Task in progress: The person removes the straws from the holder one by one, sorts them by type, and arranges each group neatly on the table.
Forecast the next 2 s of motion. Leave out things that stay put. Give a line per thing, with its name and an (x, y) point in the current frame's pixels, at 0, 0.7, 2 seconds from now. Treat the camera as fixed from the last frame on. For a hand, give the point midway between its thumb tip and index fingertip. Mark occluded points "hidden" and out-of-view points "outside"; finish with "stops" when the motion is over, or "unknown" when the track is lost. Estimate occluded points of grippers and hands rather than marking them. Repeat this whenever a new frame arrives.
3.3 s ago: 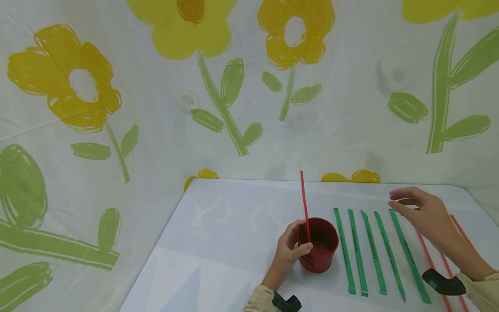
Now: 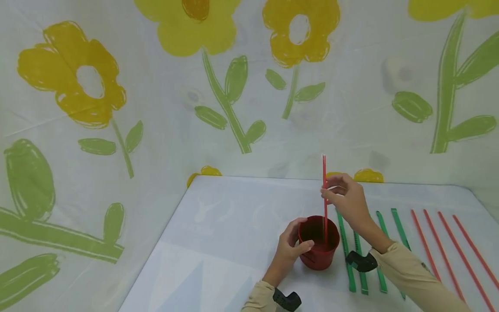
red wrapped straw: (325, 204) (344, 183) (428, 188)
right hand: (323, 185) (346, 163) (430, 162)

